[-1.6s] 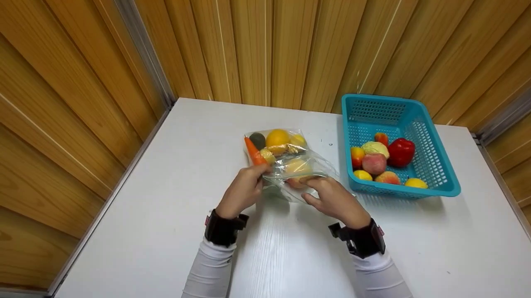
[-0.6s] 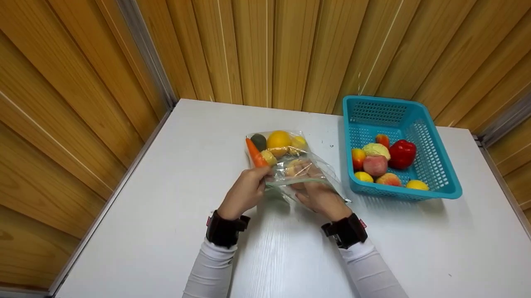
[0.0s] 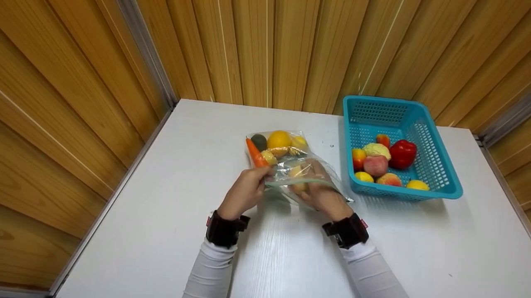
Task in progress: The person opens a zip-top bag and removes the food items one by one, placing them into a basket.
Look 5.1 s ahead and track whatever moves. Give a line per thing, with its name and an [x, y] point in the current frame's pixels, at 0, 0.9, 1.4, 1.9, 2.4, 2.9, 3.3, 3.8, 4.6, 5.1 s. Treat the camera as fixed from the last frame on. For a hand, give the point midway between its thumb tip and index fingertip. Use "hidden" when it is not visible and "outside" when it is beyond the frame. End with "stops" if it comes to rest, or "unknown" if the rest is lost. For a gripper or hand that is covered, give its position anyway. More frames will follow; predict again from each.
large yellow peach: [302, 176] [301, 185] [299, 189] [302, 191] [308, 192] [318, 192] [341, 183] [377, 163] [412, 159] [411, 162]
right hand: [302, 176] [302, 184] [302, 189] [306, 194] [311, 195] [322, 193] [346, 184] [384, 164] [420, 159] [420, 163]

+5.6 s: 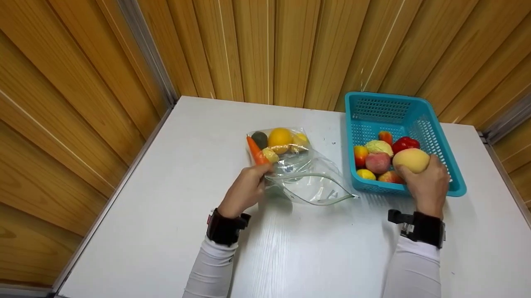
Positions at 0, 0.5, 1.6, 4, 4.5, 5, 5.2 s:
orange carrot with green top: [257, 153] [257, 153] [257, 153] [258, 155] [265, 161] [273, 168] [276, 170]
right hand: [419, 162] [421, 162] [335, 188] [270, 174] unknown

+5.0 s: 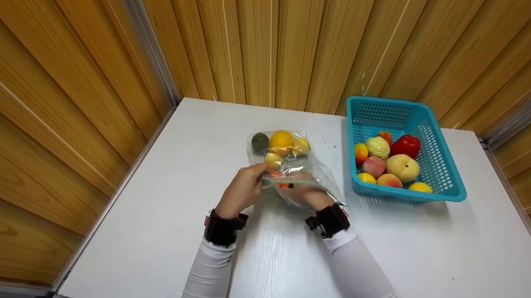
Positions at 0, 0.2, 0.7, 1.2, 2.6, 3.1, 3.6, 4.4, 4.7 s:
orange carrot with green top: [275, 169] [278, 172] [284, 168] [292, 176] [348, 190] [368, 187] [380, 177] [371, 158] [361, 152]

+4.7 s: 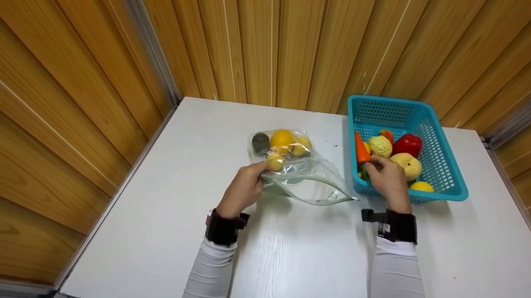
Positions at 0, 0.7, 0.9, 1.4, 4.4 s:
yellow lemon: [275, 161] [275, 161] [275, 161] [275, 161] [293, 182]
right hand: [374, 163] [363, 165] [353, 177] [324, 195] [296, 182]

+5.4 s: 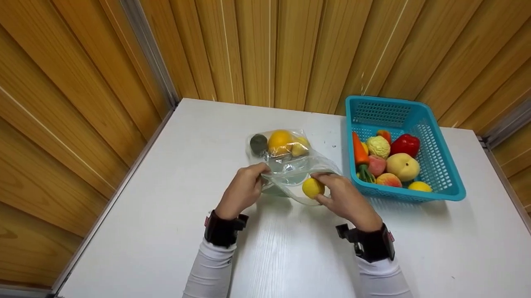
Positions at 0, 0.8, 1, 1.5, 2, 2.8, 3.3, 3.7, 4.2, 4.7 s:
yellow lemon: [313, 188] [317, 189] [320, 187] [334, 181] [356, 174] [391, 161] [382, 170] stops
right hand: [318, 190] [321, 190] [325, 188] [340, 181] [364, 175] [399, 160] [393, 168] [392, 167] [362, 178] [326, 198]

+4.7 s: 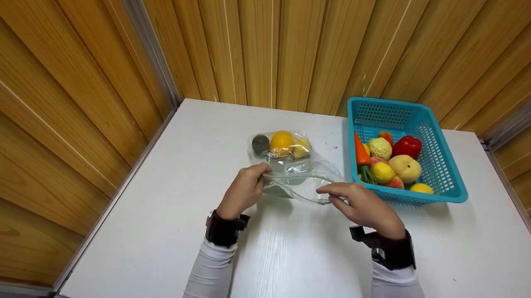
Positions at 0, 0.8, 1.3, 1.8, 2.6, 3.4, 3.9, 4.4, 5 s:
yellow lemon: [301, 148] [301, 148] [301, 148] [301, 148] [301, 146] [299, 149] [296, 154] [292, 167] [296, 170]
right hand: [328, 198] [311, 187] [302, 181] [296, 170] [296, 159] [298, 162] [300, 161] [290, 169] [300, 177]

